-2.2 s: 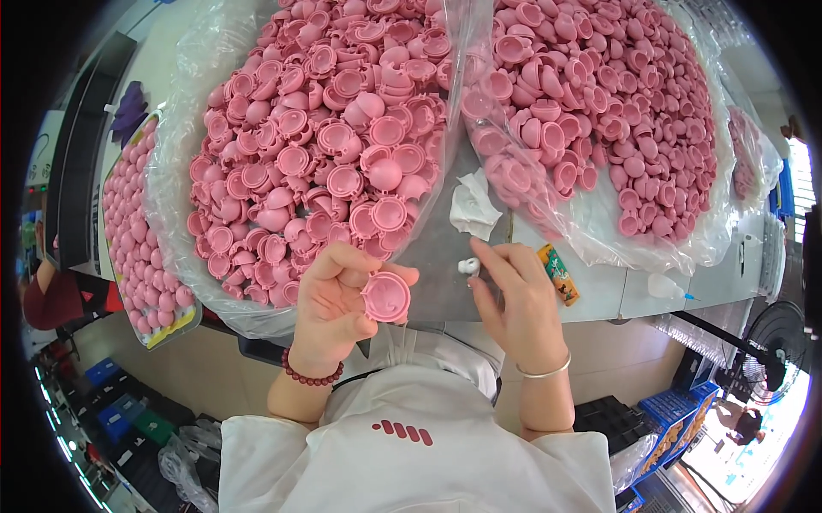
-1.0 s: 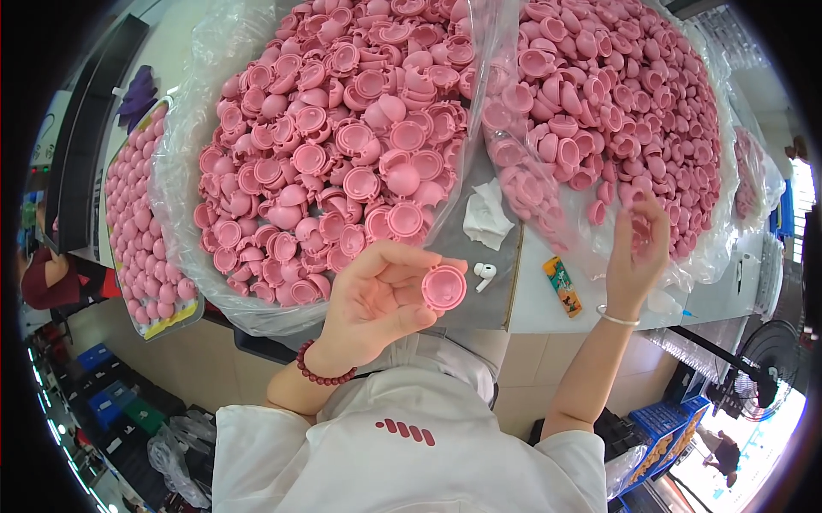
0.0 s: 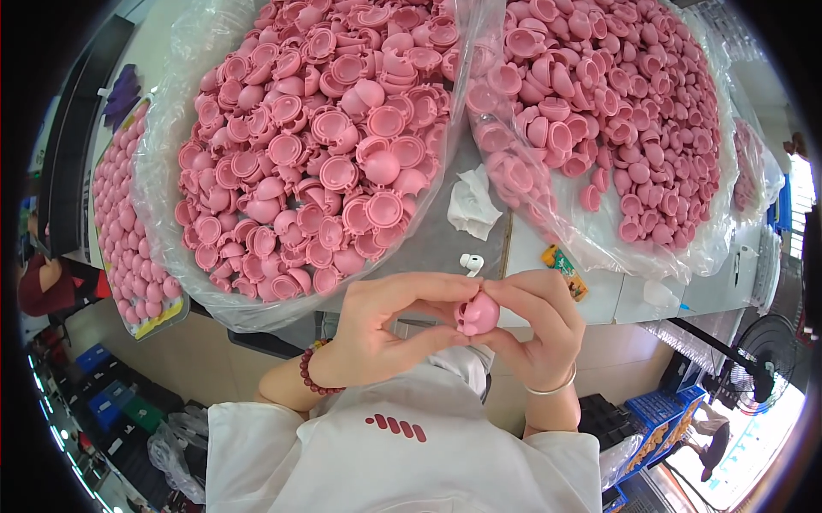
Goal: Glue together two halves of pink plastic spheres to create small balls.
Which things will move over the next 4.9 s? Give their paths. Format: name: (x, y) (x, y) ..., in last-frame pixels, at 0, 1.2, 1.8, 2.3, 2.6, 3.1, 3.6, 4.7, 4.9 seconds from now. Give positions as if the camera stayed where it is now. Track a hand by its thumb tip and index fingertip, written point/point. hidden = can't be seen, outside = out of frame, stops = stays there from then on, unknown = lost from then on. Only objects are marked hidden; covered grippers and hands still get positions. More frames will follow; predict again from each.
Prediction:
pink rimmed half shell: (466, 315) (413, 301) (419, 300) (394, 300) (394, 301) (393, 298) (405, 296) (387, 299) (383, 299)
pink domed half shell: (480, 313) (415, 312) (422, 307) (397, 305) (399, 308) (396, 303) (408, 301) (390, 305) (386, 304)
left hand: (453, 337)/(462, 287) (405, 331)/(443, 278) (387, 334)/(452, 271) (363, 337)/(425, 266) (363, 336)/(421, 264) (368, 334)/(421, 263) (373, 334)/(427, 260) (362, 336)/(412, 266) (360, 335)/(409, 265)
right hand: (471, 335)/(495, 288) (562, 325)/(584, 312) (619, 439)/(637, 392) (660, 509)/(702, 479) unknown

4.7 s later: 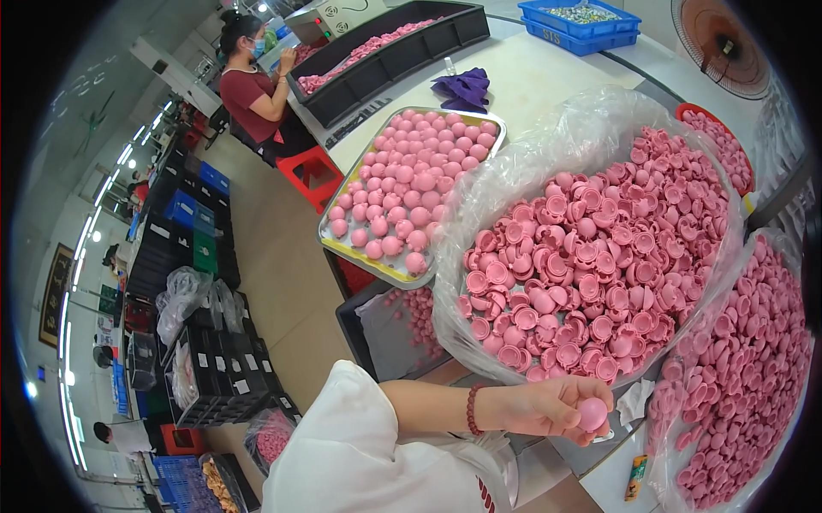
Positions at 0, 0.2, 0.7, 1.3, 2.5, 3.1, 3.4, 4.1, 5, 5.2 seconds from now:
pink rimmed half shell: (592, 412) (591, 410) (592, 411) (591, 413) (586, 417) (597, 439) (593, 440) (564, 424) hidden hidden
pink domed half shell: (591, 416) (589, 414) (590, 416) (589, 417) (583, 420) (594, 443) (591, 445) (562, 429) hidden hidden
white wireless earbud: (609, 431) (609, 431) (609, 431) (609, 431) (609, 431) (609, 431) (609, 431) (609, 431) (604, 457) (601, 465)
left hand: (575, 420)/(608, 406) (575, 418)/(607, 404) (574, 420)/(608, 405) (572, 423)/(607, 408) (574, 435)/(589, 408) (576, 472)/(603, 426) (570, 478)/(602, 429) (557, 435)/(575, 417) (558, 387)/(571, 365) (573, 454)/(592, 442)

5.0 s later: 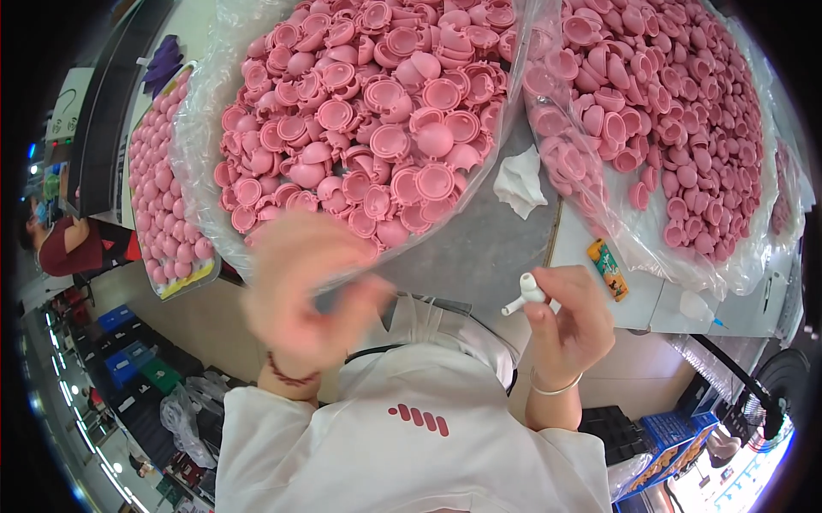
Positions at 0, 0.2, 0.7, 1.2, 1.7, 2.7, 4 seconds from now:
white wireless earbud: (527, 294) (524, 313) (525, 324) (518, 321) (516, 316) (509, 319) (516, 327)
left hand: (367, 265)/(343, 235) (469, 323)/(475, 299) (468, 336)/(490, 323) (464, 309)/(482, 305) (458, 323)/(473, 318) (446, 332)/(460, 330) (480, 329)/(462, 337)
right hand: (525, 299)/(540, 271) (515, 323)/(541, 293) (509, 331)/(543, 310) (507, 327)/(539, 316) (511, 322)/(539, 303) (505, 330)/(521, 314) (510, 332)/(534, 320)

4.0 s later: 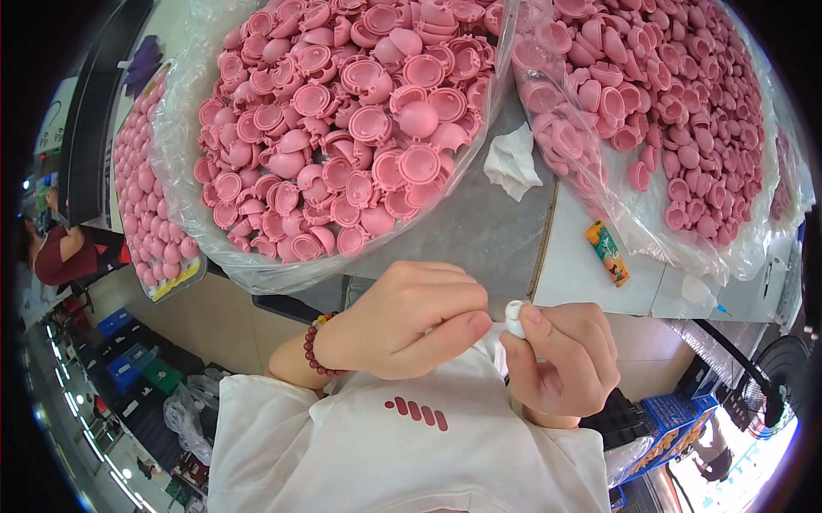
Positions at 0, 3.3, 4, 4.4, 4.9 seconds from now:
left hand: (476, 321)/(458, 329) (452, 307)/(415, 301) (241, 196)/(235, 196) (271, 199)/(262, 195) (165, 233)/(180, 203)

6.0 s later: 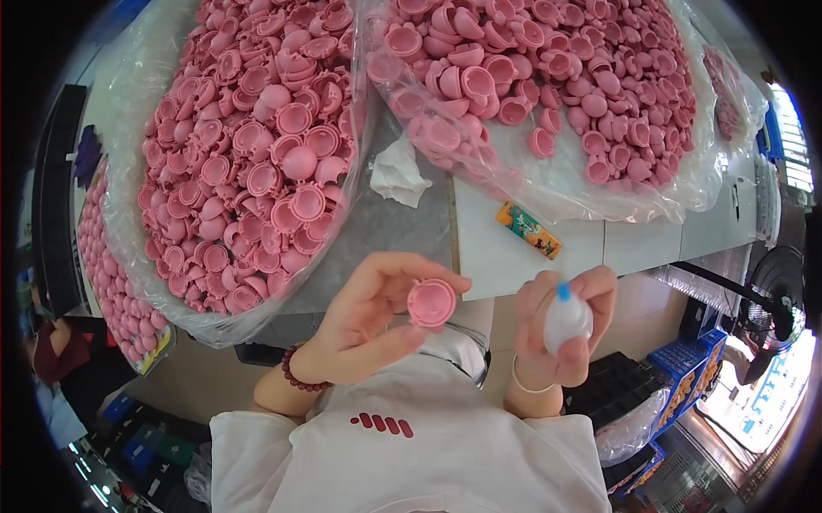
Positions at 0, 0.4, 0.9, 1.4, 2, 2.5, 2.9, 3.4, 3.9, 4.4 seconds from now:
glue bottle with blue nozzle: (566, 323) (545, 377) (552, 373) (550, 356) (667, 258) (660, 239) stops
pink rimmed half shell: (430, 303) (436, 296) (446, 302) (440, 306) (427, 287) (416, 294) (389, 276) (424, 278) (429, 276) (407, 293)
pink domed half shell: (597, 172) (597, 172) (597, 172) (597, 172) (597, 172) (599, 174) (450, 258) (445, 278) (431, 288) (415, 302)
left hand: (422, 332)/(431, 263) (430, 334)/(425, 262) (433, 336)/(438, 275) (430, 341)/(428, 278) (408, 315)/(415, 251) (393, 322)/(414, 258) (380, 304)/(379, 244) (416, 301)/(419, 248) (431, 321)/(433, 255) (421, 328)/(409, 268)
right hand: (598, 333)/(591, 257) (502, 446)/(525, 329) (534, 438)/(529, 316) (557, 430)/(530, 302) (665, 264)/(684, 258) (607, 193)/(634, 175) (470, 266)/(459, 230) (450, 291)/(458, 246) (436, 308)/(447, 287) (598, 284)/(615, 278)

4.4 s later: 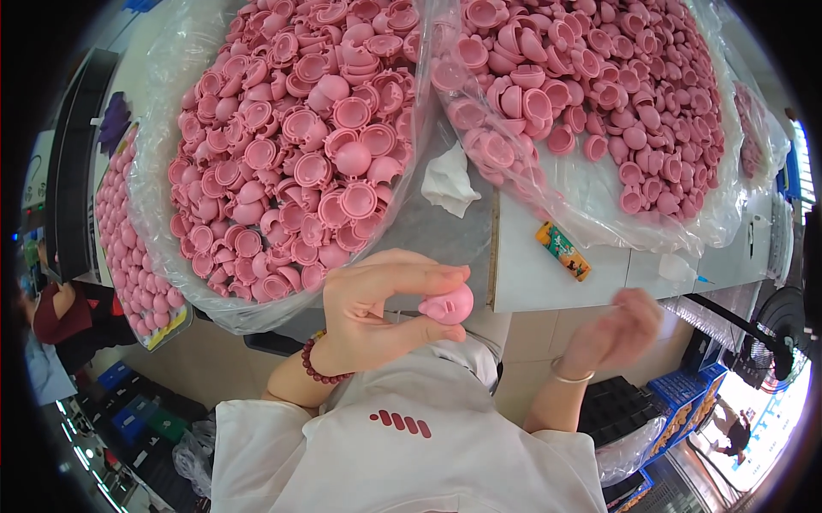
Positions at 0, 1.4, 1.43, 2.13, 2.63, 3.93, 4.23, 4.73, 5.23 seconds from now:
glue bottle with blue nozzle: (677, 269) (565, 287) (567, 288) (519, 345) (581, 336) (553, 371) (562, 384) (679, 274) (678, 266)
pink rimmed half shell: (446, 301) (132, 252) (132, 252) hidden hidden hidden hidden hidden hidden
pink domed half shell: (450, 310) (139, 252) (139, 252) hidden hidden hidden hidden hidden hidden
pink rimmed half shell: hidden hidden hidden (405, 285) (461, 302) (461, 303) (459, 296) (449, 293) (468, 292)
left hand: (454, 335)/(452, 277) (148, 243)/(134, 239) (156, 240)/(143, 234) (417, 318)/(409, 272) (453, 340)/(458, 263) (448, 338)/(454, 283) (442, 321)/(446, 281) (426, 317)/(446, 255) (451, 332)/(460, 258)
right hand: (618, 308)/(634, 303) (584, 296)/(577, 245) (583, 297)/(575, 245) (528, 369)/(504, 290) (576, 372)/(574, 287) (509, 416)/(538, 319) (550, 434)/(540, 329) (676, 270)/(693, 270) (652, 197)/(669, 188)

